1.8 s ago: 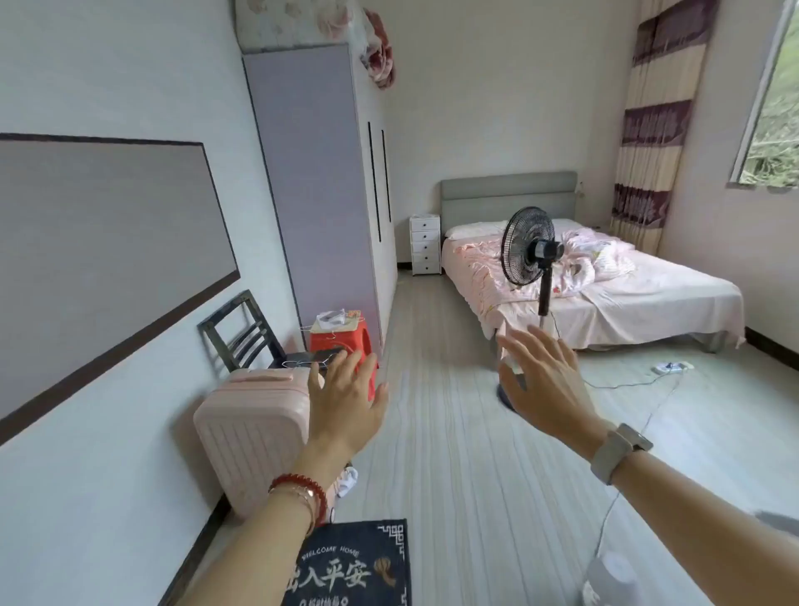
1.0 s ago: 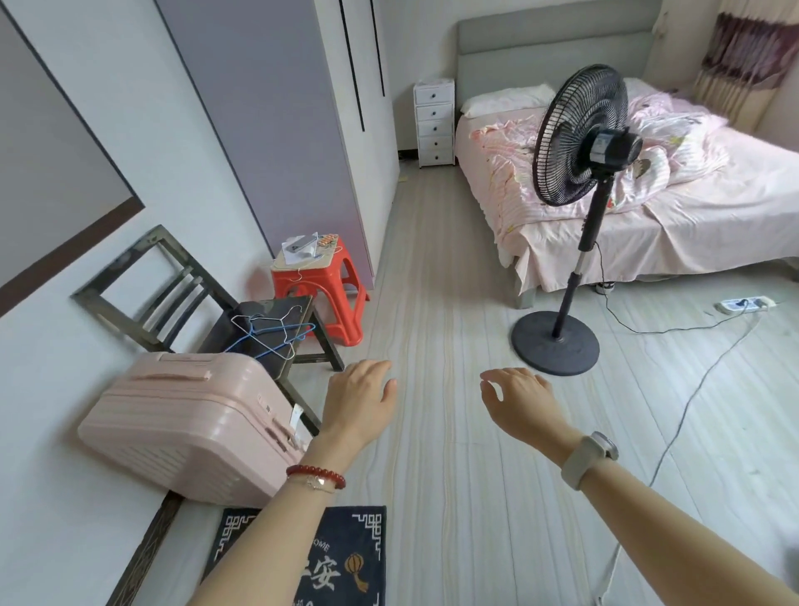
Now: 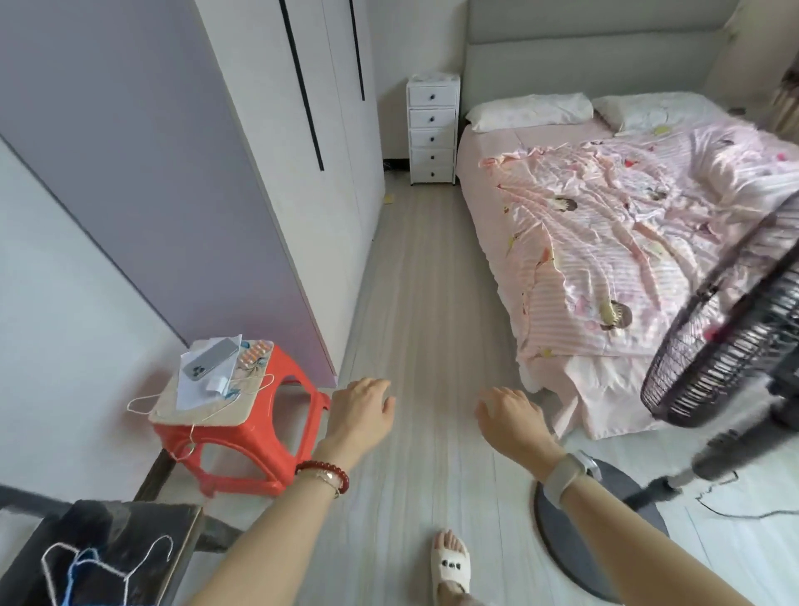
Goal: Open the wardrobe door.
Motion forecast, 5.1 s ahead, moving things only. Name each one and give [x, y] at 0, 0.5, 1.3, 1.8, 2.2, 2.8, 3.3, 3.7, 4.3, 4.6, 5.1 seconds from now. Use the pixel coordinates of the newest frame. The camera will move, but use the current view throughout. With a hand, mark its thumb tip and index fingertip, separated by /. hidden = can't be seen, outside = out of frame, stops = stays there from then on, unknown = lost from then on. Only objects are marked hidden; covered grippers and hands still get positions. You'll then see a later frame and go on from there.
wardrobe door with long black handle: [285, 156] [285, 156] [285, 156] [172, 23] [146, 23] [251, 41] [238, 109] [218, 105] stops
plain wardrobe door without handle: [335, 131] [335, 131] [335, 131] [335, 131] [335, 131] [335, 131] [335, 131] [335, 131] [335, 131] [278, 12] [334, 18]
left hand: [391, 389]/[388, 373] [379, 236]/[377, 238] [353, 106]/[350, 106] outside outside/[282, 10] outside/[385, 3] [415, 15]/outside [425, 30]/[420, 9] [308, 49]/[273, 26] [301, 39]/[277, 10] [366, 26]/[350, 3]
right hand: [485, 401]/[485, 416] [437, 234]/[437, 244] [388, 117]/[384, 122] [301, 17]/outside [287, 17]/outside [386, 46]/[361, 60] [415, 94]/[393, 70] [394, 77]/[377, 76] [317, 47]/[300, 30] [310, 53]/[295, 31] [370, 52]/[358, 33]

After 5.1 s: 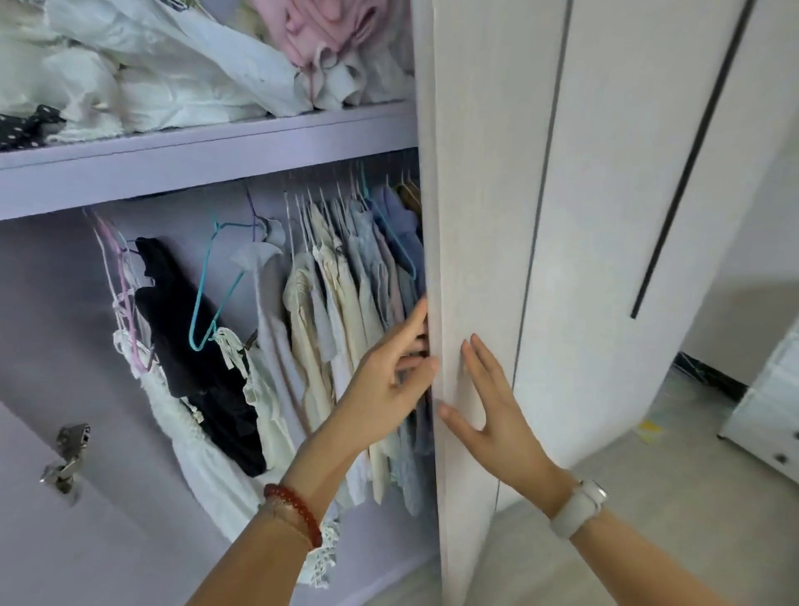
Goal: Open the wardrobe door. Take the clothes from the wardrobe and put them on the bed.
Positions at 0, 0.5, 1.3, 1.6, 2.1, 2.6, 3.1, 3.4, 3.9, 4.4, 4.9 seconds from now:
plain wardrobe door without handle: [484, 262] [676, 278] [737, 240] stops
denim jacket on hanger: hidden [513, 318] [513, 318] [513, 318] [513, 318] [474, 281] [471, 277] [492, 292] [562, 366] outside hidden
left hand: [443, 355]/[431, 290] [715, 385]/[744, 303] [719, 323]/[756, 281] [501, 320]/[508, 298] [434, 235]/[430, 221] [410, 251]/[403, 247] [409, 246]/[403, 226] [438, 223]/[437, 196] [535, 290]/[527, 287] [747, 540]/[725, 534] unknown
right hand: [438, 405]/[463, 337] [685, 424]/[676, 404] outside [598, 353]/[595, 327] [479, 238]/[480, 224] [454, 217]/[458, 224] [483, 231]/[485, 240] [519, 265]/[523, 279] [674, 356]/[680, 346] outside unknown

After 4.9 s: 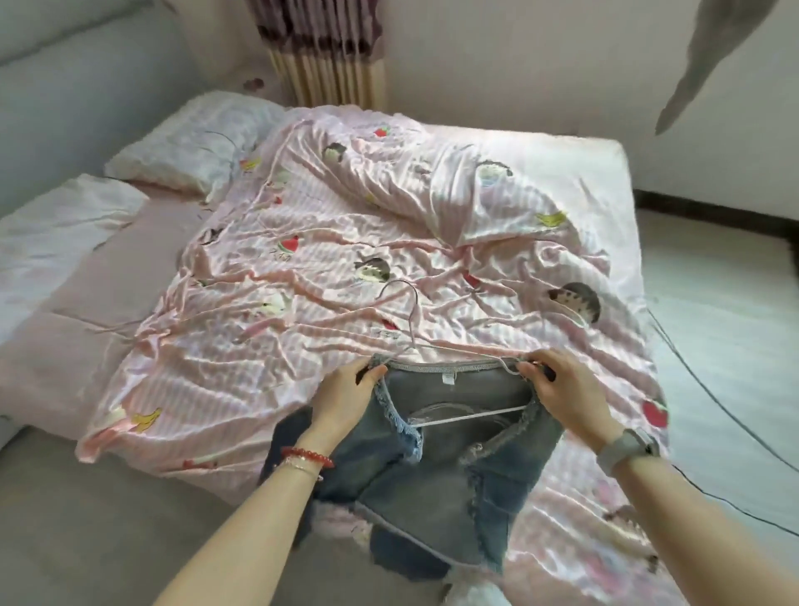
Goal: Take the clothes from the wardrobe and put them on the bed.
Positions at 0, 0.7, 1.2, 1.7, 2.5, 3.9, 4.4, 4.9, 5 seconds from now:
denim jacket on hanger: [424, 462] [548, 346] [541, 354] [313, 473] stops
left hand: [381, 362]/[379, 365] [516, 280]/[509, 264] [529, 311]/[518, 296] [515, 322]/[512, 299] outside unknown
right hand: [522, 363]/[522, 361] [598, 296]/[603, 289] [604, 305]/[602, 302] [557, 330]/[564, 315] [26, 593]/[27, 574] unknown

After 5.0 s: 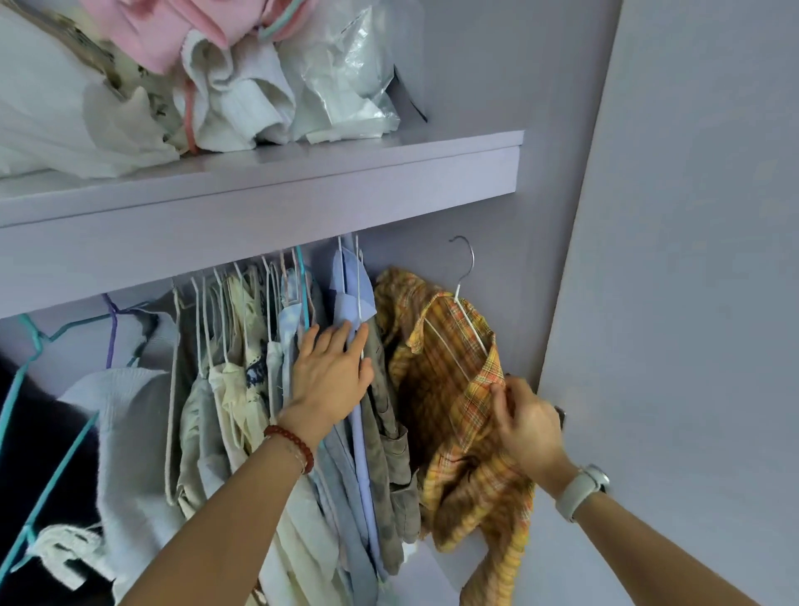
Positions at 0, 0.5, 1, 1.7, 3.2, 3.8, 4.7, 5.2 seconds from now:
yellow plaid shirt on hanger: [456, 419] outside hidden hidden hidden hidden hidden hidden
camouflage trousers on hanger: [392, 456] [392, 456] [392, 456] [392, 456] [392, 456] [392, 456] [423, 416] [424, 384]
left hand: [364, 358]/[355, 338] [589, 504]/[589, 480] unknown
right hand: [493, 380]/[499, 391] outside unknown

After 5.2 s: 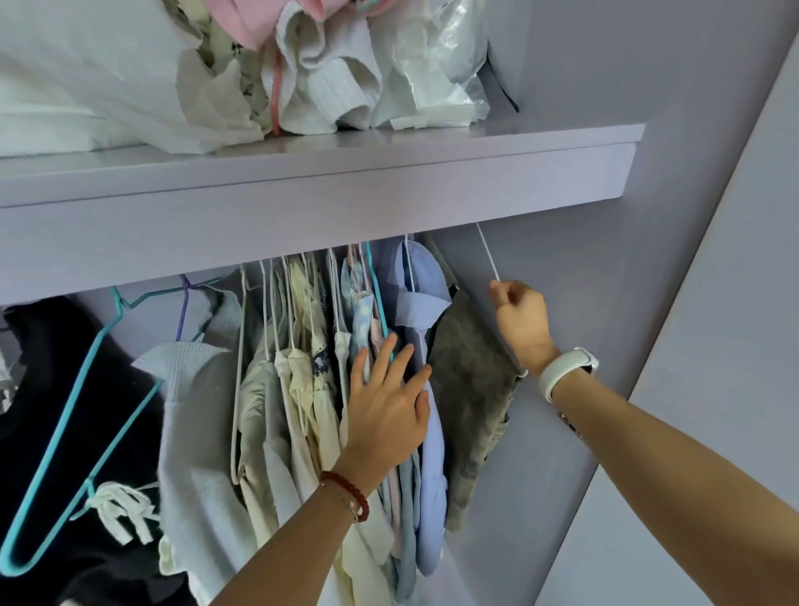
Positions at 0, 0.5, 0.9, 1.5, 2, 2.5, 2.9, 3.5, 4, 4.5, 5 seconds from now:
camouflage trousers on hanger: [472, 394] outside outside hidden hidden hidden hidden hidden hidden hidden hidden
lavender-blue collared shirt on hanger: [427, 419] [427, 419] [427, 419] [427, 419] [427, 419] [427, 419] [427, 419] [427, 419] [427, 419] [427, 419] [443, 417]
left hand: [418, 389]/[420, 372] [501, 421]/[504, 390] outside unknown
right hand: [494, 281]/[489, 303] [583, 507]/[617, 565] outside unknown

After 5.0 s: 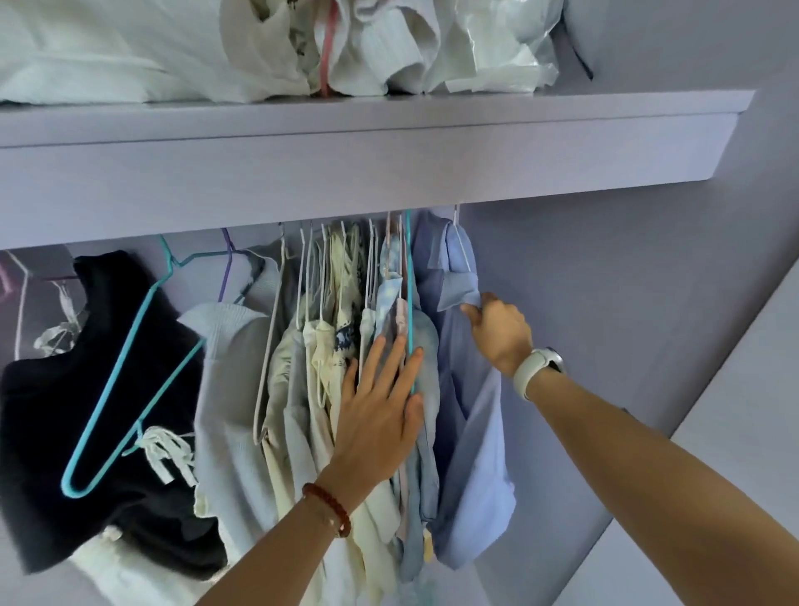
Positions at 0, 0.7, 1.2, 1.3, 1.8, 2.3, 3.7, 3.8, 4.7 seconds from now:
lavender-blue collared shirt on hanger: [469, 406] [515, 514] outside outside hidden hidden hidden hidden hidden
gray-blue garment on teal hanger: [424, 431] [424, 431] [424, 431] [424, 431] [424, 431] [424, 431] [424, 431] [424, 431] [452, 436]
left hand: [412, 387]/[414, 346] [450, 408]/[446, 369] outside outside unknown
right hand: [469, 300]/[483, 304] [559, 457]/[587, 495] unknown

